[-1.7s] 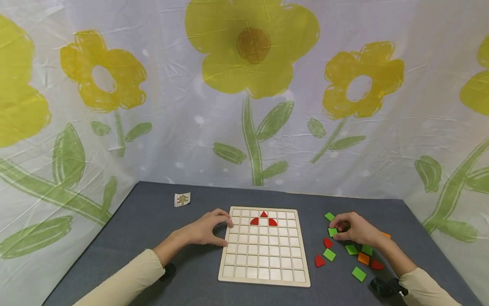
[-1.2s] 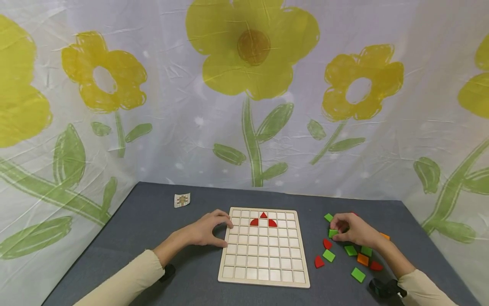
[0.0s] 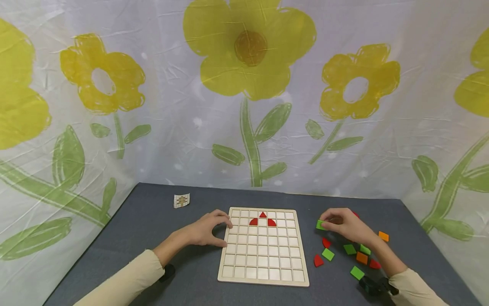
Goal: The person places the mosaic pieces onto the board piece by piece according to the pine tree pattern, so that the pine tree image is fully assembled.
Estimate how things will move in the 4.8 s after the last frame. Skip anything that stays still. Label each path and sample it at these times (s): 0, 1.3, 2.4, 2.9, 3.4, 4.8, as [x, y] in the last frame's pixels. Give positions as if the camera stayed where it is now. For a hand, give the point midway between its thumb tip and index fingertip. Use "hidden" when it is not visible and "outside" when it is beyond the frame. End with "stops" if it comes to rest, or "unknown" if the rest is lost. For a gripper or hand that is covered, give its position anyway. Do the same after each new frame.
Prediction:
green square mosaic tile: [322, 225] [302, 223] [273, 220] [264, 219] stops
right hand: [313, 223] [294, 220] [266, 216] [258, 214] [256, 215] [260, 217]

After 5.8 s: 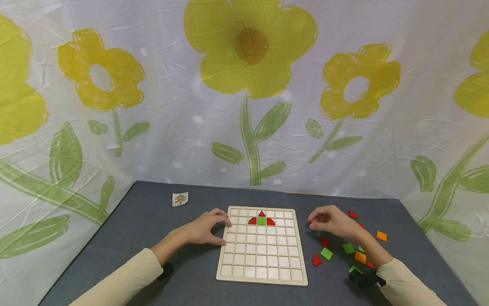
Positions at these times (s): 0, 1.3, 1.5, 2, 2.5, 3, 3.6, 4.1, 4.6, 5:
orange square mosaic tile: [361, 257] [361, 257] [361, 257] [360, 255] [361, 256] [360, 256] [358, 250] [340, 245] [322, 241] [304, 237]
right hand: [303, 223] [348, 245] [349, 249] [350, 254] [351, 254] [350, 254] [348, 247] [330, 241] [313, 237] [296, 234]

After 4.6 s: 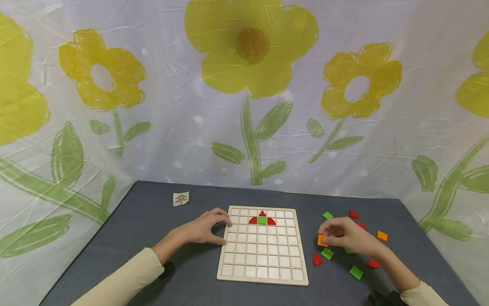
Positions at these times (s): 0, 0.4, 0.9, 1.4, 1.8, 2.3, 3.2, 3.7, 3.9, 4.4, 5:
orange square mosaic tile: [322, 241] [304, 237] [289, 233] [274, 230] [266, 229] stops
right hand: [314, 237] [297, 234] [282, 230] [267, 226] [260, 224] [256, 224] [256, 226] [265, 224] [272, 223] [287, 227] [307, 232]

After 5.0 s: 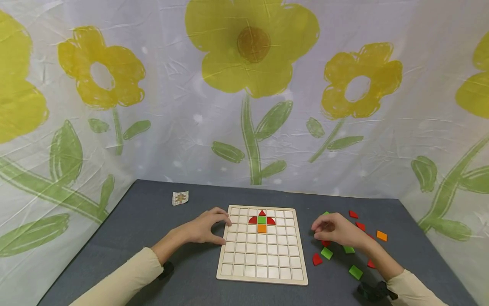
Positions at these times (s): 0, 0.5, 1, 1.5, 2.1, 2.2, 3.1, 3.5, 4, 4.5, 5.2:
green square mosaic tile: [327, 253] [327, 253] [327, 253] [326, 251] [326, 252] [326, 251] [325, 254] [323, 251] [313, 243] [304, 241] [291, 233]
right hand: [307, 232] [315, 232] [320, 242] [319, 249] [316, 250] [316, 250] [316, 251] [314, 246] [304, 239] [294, 236] [281, 228]

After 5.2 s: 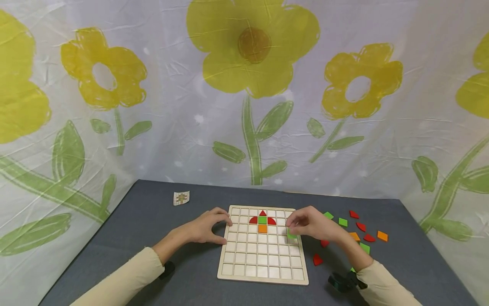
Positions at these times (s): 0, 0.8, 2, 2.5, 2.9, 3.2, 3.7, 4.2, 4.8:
green square mosaic tile: [292, 233] [275, 224] [254, 226] stops
right hand: [281, 228] [266, 219] [248, 222] [247, 222] [246, 224] [246, 225] [253, 223] [277, 223] [305, 231]

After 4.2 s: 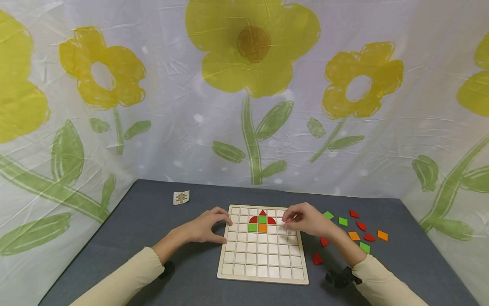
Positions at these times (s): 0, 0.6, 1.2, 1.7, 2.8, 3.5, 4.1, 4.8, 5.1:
green square mosaic tile: [358, 271] [358, 271] [358, 271] [358, 271] [356, 270] [355, 269] [340, 263] [312, 243] [299, 238]
right hand: [277, 222] [305, 231] [329, 244] [344, 253] [344, 267] [344, 265] [332, 259] [304, 240] [291, 234]

